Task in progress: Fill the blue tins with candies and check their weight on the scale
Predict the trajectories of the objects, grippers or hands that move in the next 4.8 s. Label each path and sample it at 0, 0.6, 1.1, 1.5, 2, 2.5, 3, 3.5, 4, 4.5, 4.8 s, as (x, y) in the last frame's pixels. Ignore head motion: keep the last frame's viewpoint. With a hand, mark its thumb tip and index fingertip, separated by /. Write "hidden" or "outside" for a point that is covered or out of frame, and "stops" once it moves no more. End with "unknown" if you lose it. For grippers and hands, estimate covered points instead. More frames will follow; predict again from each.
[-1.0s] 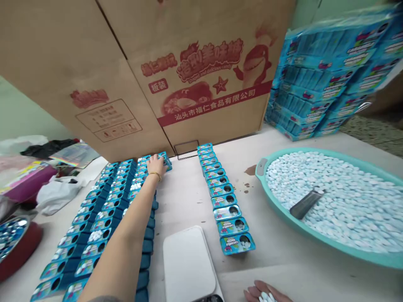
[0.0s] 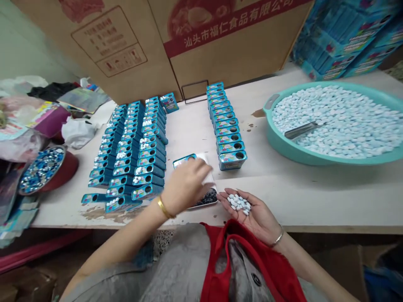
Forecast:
blue candy tin: (184, 161) (188, 167) (186, 165) (196, 172) (190, 174) (193, 176) (187, 167) stops
handful of white candies: (239, 203) (240, 210) (215, 190) (215, 182) (212, 183) (213, 185) (223, 189) (238, 199) (223, 189) (225, 189) (240, 198)
left hand: (215, 185)/(212, 174) (238, 216)/(236, 213) (189, 172)/(173, 156) (193, 180)/(204, 176) (190, 183)/(199, 180) (189, 179)/(189, 169) (192, 180)/(176, 163) (232, 202)/(233, 199) (200, 174)/(201, 171) (192, 168)/(194, 165) (236, 202)/(238, 199)
right hand: (235, 193)/(228, 189) (230, 199)/(223, 196) (213, 180)/(208, 177) (211, 171)/(208, 168) (206, 173)/(203, 168) (210, 174)/(207, 169) (221, 180)/(215, 175) (230, 188)/(226, 185) (221, 181)/(218, 177) (223, 181)/(220, 177) (233, 188)/(227, 182)

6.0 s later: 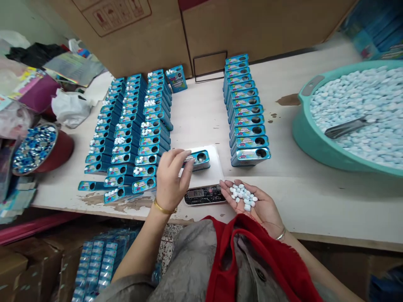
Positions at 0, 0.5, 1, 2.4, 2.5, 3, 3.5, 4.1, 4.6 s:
handful of white candies: (243, 196) (245, 200) (257, 210) (256, 198) (259, 200) (254, 204) (241, 189) (254, 194) (258, 194)
left hand: (196, 163)/(196, 154) (234, 191)/(234, 174) (251, 207)/(252, 199) (250, 201)/(252, 194) (255, 205)/(255, 202) (250, 208)/(249, 205) (232, 185)/(233, 185) (181, 156)/(182, 152) (182, 156)/(183, 155)
right hand: (240, 186)/(237, 179) (240, 188)/(235, 182) (245, 194)/(238, 187) (246, 182)/(238, 175) (249, 186)/(240, 179) (246, 190)/(239, 183) (236, 178)/(233, 172) (253, 184)/(247, 175) (257, 185)/(250, 175)

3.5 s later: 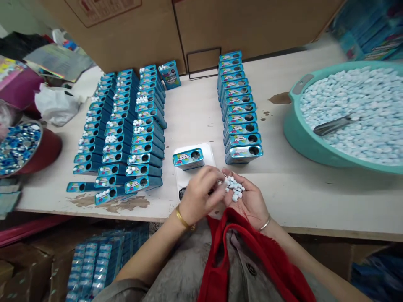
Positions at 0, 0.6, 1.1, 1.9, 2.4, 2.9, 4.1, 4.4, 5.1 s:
blue candy tin: (188, 159) (188, 159) (190, 160) (188, 81) (204, 70) stops
blue candy tin: (170, 75) (170, 75) (170, 75) (170, 75) (156, 71) (165, 76) (193, 160) (193, 160) (190, 158)
handful of white candies: (234, 187) (247, 191) (250, 191) hidden hidden (244, 185) (249, 205) (243, 201) (214, 184)
left hand: (225, 183)/(226, 183) (173, 155)/(174, 151) (175, 155)/(176, 153) (186, 85)/(186, 75) (174, 65)/(175, 48) (167, 78)/(166, 70) (247, 220)/(249, 215) (241, 212)/(240, 211) (193, 168)/(180, 148)
right hand: (230, 175)/(226, 170) (245, 181)/(239, 173) (250, 182)/(243, 173) unknown

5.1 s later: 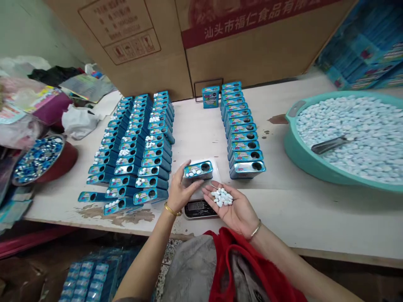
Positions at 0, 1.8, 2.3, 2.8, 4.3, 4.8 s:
blue candy tin: (198, 171) (195, 164) (194, 168) (198, 172) stops
handful of white candies: (222, 197) (377, 136) (355, 156) (334, 175) hidden hidden
left hand: (201, 181)/(190, 162) (200, 172)/(191, 160) (198, 176)/(190, 165) (197, 180)/(184, 158) (168, 182)/(167, 176) (166, 181)/(166, 174)
right hand: (221, 187)/(215, 182) (378, 120)/(376, 113) unknown

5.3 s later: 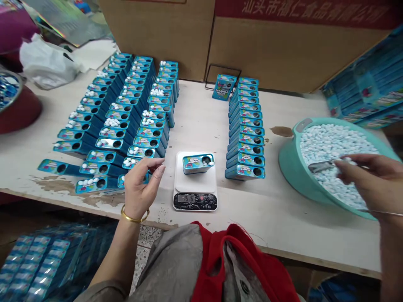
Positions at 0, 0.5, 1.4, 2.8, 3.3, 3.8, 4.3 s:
blue candy tin: (198, 164) (198, 164) (198, 164) (210, 90) (223, 92) stops
blue candy tin: (122, 181) (122, 181) (122, 181) (122, 181) (122, 181) (139, 181) (174, 174)
handful of white candies: (348, 162) (210, 155) hidden hidden hidden hidden (254, 221)
left hand: (163, 169)/(165, 162) (175, 182)/(177, 177) (175, 178)/(177, 172) (208, 92)/(211, 84) (207, 95)/(209, 87) (145, 188)/(143, 182) (178, 183)/(171, 181)
right hand: (328, 162)/(342, 160) (210, 159)/(205, 158) (231, 171)/(223, 161) unknown

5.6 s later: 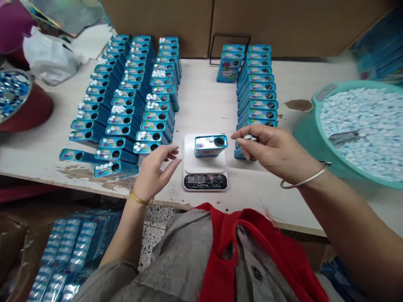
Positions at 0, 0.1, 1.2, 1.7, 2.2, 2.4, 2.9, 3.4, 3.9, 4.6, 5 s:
blue candy tin: (210, 145) (210, 145) (210, 145) (210, 145) (210, 145) (210, 145) (214, 140) (224, 67) (232, 71) stops
blue candy tin: (147, 148) (147, 148) (147, 148) (147, 148) (147, 148) (147, 148) (147, 148) hidden hidden (203, 142) (214, 140)
handful of white candies: (249, 138) (239, 133) hidden hidden hidden hidden (255, 143) (249, 182) (252, 187) (254, 198) (255, 198)
left hand: (180, 161)/(180, 151) (184, 158)/(186, 146) (226, 158)/(224, 135) (199, 152)/(204, 139) (181, 165)/(182, 158) (201, 162)/(203, 148) (220, 152)/(220, 136) (221, 74)/(226, 65) (196, 93)/(193, 86) (206, 150)/(198, 146) (222, 149)/(214, 139)
right hand: (233, 142)/(231, 142) (223, 137)/(223, 138) (324, 122)/(320, 122) (336, 146)/(350, 138) unknown

